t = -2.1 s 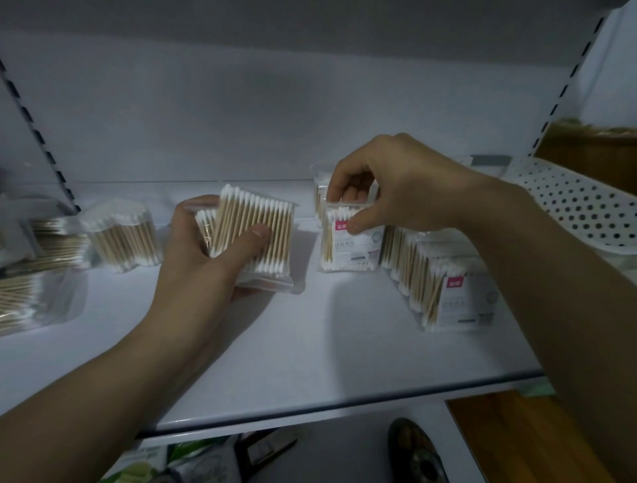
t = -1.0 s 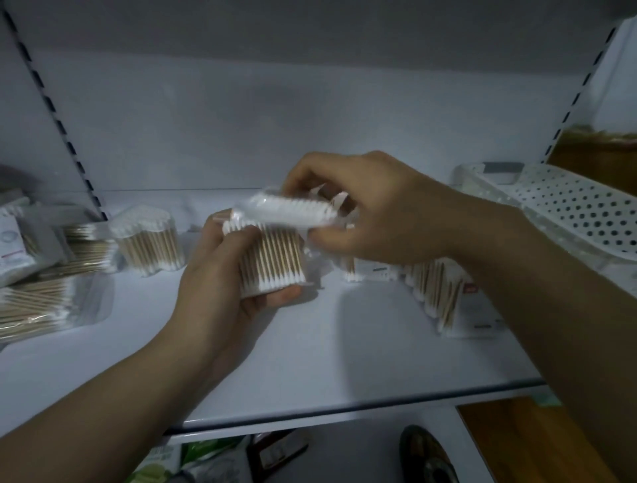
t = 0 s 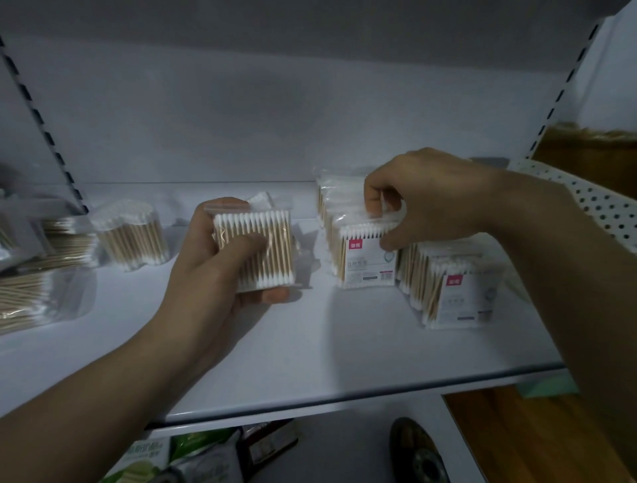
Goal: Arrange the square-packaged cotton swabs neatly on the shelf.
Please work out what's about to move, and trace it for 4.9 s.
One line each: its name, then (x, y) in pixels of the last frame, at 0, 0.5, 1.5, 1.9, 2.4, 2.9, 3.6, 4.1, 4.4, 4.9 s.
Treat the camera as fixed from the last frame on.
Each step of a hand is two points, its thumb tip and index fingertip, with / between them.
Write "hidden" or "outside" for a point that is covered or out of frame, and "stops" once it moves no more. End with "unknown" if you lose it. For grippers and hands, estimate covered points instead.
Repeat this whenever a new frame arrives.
square cotton swab pack: (257, 249) (277, 238) (375, 256) (373, 270) (378, 275) hidden hidden hidden hidden hidden
square cotton swab pack: hidden (218, 222) (256, 257) (261, 257) (283, 228) (378, 268) (382, 286) (387, 289) hidden hidden
left hand: (260, 238)/(255, 212) (279, 220)/(241, 185) (253, 257)/(259, 228) (256, 254)/(264, 227) (276, 231)/(260, 207) (295, 301)/(298, 267) (304, 308)/(301, 276) (259, 313)/(260, 266) (114, 289)/(138, 248) outside
right hand: (375, 250)/(373, 214) (285, 212)/(268, 165) (365, 243)/(354, 220) (371, 270)/(365, 233) (310, 236)/(306, 161) (374, 262)/(361, 221) (377, 279)/(376, 243) (350, 216)/(355, 198) (227, 242)/(223, 224) (8, 232)/outside

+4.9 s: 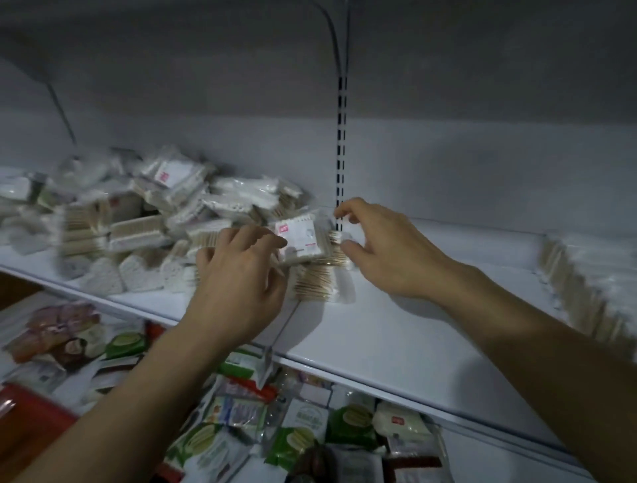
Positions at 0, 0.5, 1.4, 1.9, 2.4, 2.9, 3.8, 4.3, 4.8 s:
square cotton swab pack: (301, 238) (307, 225) (264, 174) (253, 198) hidden hidden hidden hidden hidden
square cotton swab pack: hidden hidden (295, 238) (301, 205) (248, 196) (246, 186) hidden hidden hidden
square cotton swab pack: (317, 283) (317, 283) (317, 283) (317, 283) (318, 287) (332, 221) (239, 188) (269, 196) (324, 209)
square cotton swab pack: hidden hidden hidden hidden hidden hidden (318, 241) (387, 194) (394, 235)
square cotton swab pack: hidden hidden hidden hidden hidden hidden (294, 225) (340, 201) (374, 190)
left hand: (274, 273)/(283, 247) (268, 262)/(271, 241) (253, 165)/(255, 157) (264, 180)/(268, 182) (252, 194)/(245, 184) (252, 183)/(233, 154) (231, 168)/(205, 161) (265, 178)/(236, 164) (331, 187)/(299, 160)
right hand: (342, 240)/(336, 216) (310, 235)/(325, 195) (297, 243)/(307, 213) (311, 205)/(311, 178) (305, 278)/(310, 250) (349, 197)/(335, 194) (306, 237)/(308, 227) (371, 195)/(372, 185) (395, 220)/(388, 215)

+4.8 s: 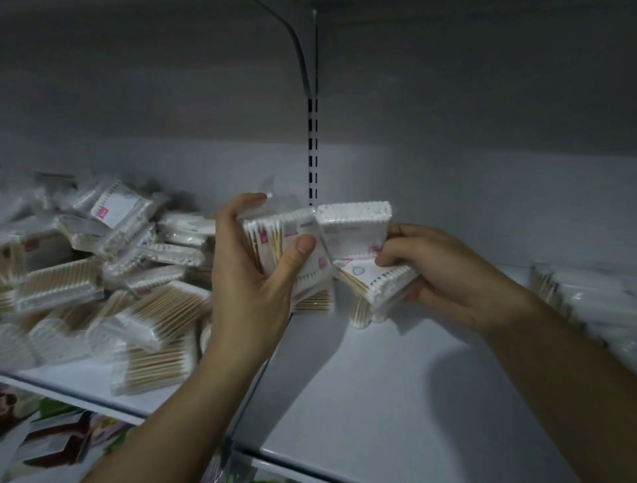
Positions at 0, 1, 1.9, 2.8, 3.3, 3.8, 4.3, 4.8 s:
square cotton swab pack: (297, 251) hidden hidden hidden (466, 262) (449, 285) (459, 277) (525, 256)
square cotton swab pack: (378, 280) (381, 304) (523, 245) (524, 269) (524, 286) hidden hidden hidden
square cotton swab pack: (353, 229) (324, 255) (463, 259) (495, 245) (553, 218) (513, 291) (516, 297) (516, 297)
left hand: (303, 233)/(262, 200) (320, 253)/(287, 220) (455, 242)/(427, 226) (499, 232)/(454, 218) (477, 263)/(440, 232) (464, 294)/(444, 256) (488, 279)/(444, 248) (428, 261)/(417, 237)
right hand: (379, 264)/(370, 257) (379, 280)/(384, 273) (525, 246)/(518, 203) (518, 184)/(502, 220) (555, 218)/(549, 188) (509, 284)/(506, 260) (488, 242)/(491, 239) (535, 255)/(520, 220)

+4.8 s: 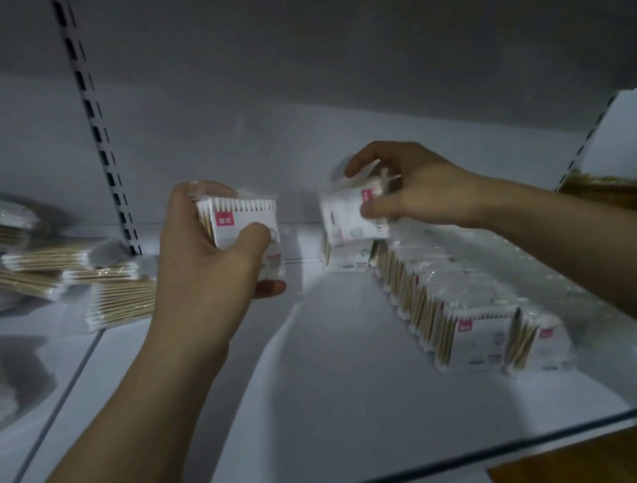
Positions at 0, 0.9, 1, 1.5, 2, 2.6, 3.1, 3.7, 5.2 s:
square cotton swab pack: hidden hidden hidden (275, 243) (280, 250) (318, 263) (365, 282) (367, 285) hidden
square cotton swab pack: (246, 235) (267, 236) (276, 234) (337, 235) (355, 267) (367, 275) hidden hidden hidden
square cotton swab pack: (354, 211) (355, 257) (355, 259) hidden hidden hidden hidden hidden hidden
square cotton swab pack: (62, 256) (62, 256) (62, 256) (62, 256) (62, 256) (62, 256) (62, 256) (62, 256) outside
square cotton swab pack: (30, 285) (30, 285) (30, 285) (30, 285) (30, 285) (30, 285) (30, 285) (30, 285) (76, 242)
left hand: (262, 229)/(242, 202) (279, 243)/(264, 196) (288, 237)/(264, 190) (342, 259)/(290, 208) (286, 261)/(291, 208) (321, 280)/(275, 173) (337, 353)/(319, 304) (305, 347)/(303, 296) outside
right hand: (362, 209)/(348, 177) (352, 254)/(342, 222) (331, 225)/(332, 200) (344, 225)/(338, 198) (355, 261)/(362, 241) (327, 247)/(316, 217) (365, 267)/(361, 247) (346, 246)/(345, 227) (104, 257)/(101, 243)

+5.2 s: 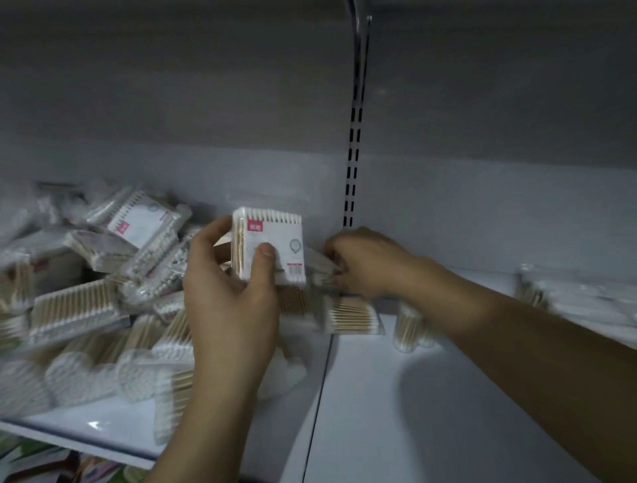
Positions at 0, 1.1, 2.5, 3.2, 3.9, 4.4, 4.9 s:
square cotton swab pack: (320, 265) (292, 257) hidden hidden hidden hidden hidden
square cotton swab pack: hidden (343, 287) (284, 249) hidden hidden hidden hidden
square cotton swab pack: (351, 316) (351, 316) (351, 219) (244, 222) (396, 238) (568, 335) (577, 320)
square cotton swab pack: hidden hidden hidden (302, 305) (533, 252) outside (631, 376)
left hand: (262, 240)/(236, 215) (289, 256)/(256, 221) (307, 246)/(231, 188) (248, 221)/(235, 214) (398, 246)/(371, 230) (605, 343)/(560, 312) (587, 328)/(559, 305)
right hand: (337, 279)/(334, 268) (356, 291)/(348, 279) (363, 219)/(344, 198) (311, 312)/(285, 275) (530, 257)/(528, 194) (629, 318)/(629, 300) (623, 369)/(615, 336)

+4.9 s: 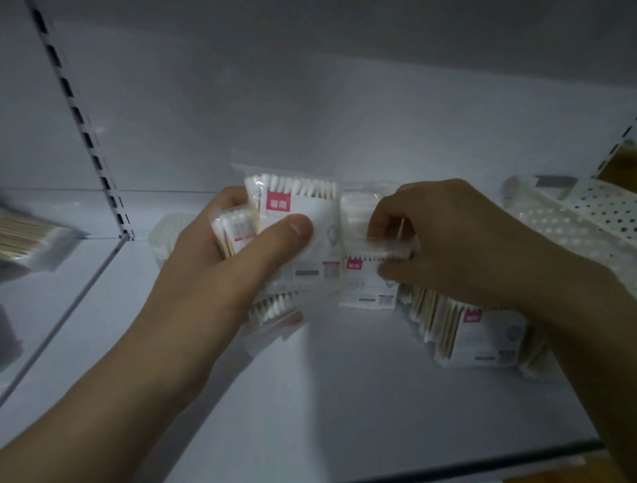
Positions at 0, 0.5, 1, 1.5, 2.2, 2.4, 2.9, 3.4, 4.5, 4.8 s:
square cotton swab pack: hidden hidden hidden hidden hidden hidden hidden hidden (222, 261) (251, 264)
square cotton swab pack: hidden hidden hidden hidden hidden hidden (258, 271) (269, 282) (299, 229) (416, 308)
square cotton swab pack: hidden hidden (252, 283) (253, 290) (256, 276) (265, 270) (398, 301) (386, 308) (396, 344) hidden
square cotton swab pack: (296, 229) (305, 251) (392, 236) (377, 294) (370, 290) hidden hidden hidden hidden hidden
left hand: (295, 237)/(296, 215) (315, 271)/(312, 233) (279, 267)/(274, 230) (279, 267)/(274, 232) (261, 222)/(271, 209) (268, 208)/(271, 206) (268, 284)/(260, 226) (277, 293)/(274, 237) (300, 253)/(251, 199) (249, 273)/(255, 219)
right hand: (375, 273)/(367, 241) (359, 226)/(355, 195) (399, 254)/(409, 198) (368, 304)/(371, 256) (290, 317)/(310, 221) (302, 287)/(319, 232) (392, 291)/(385, 216) (383, 318)/(374, 265) (323, 276)/(356, 208) (424, 298)/(412, 229)

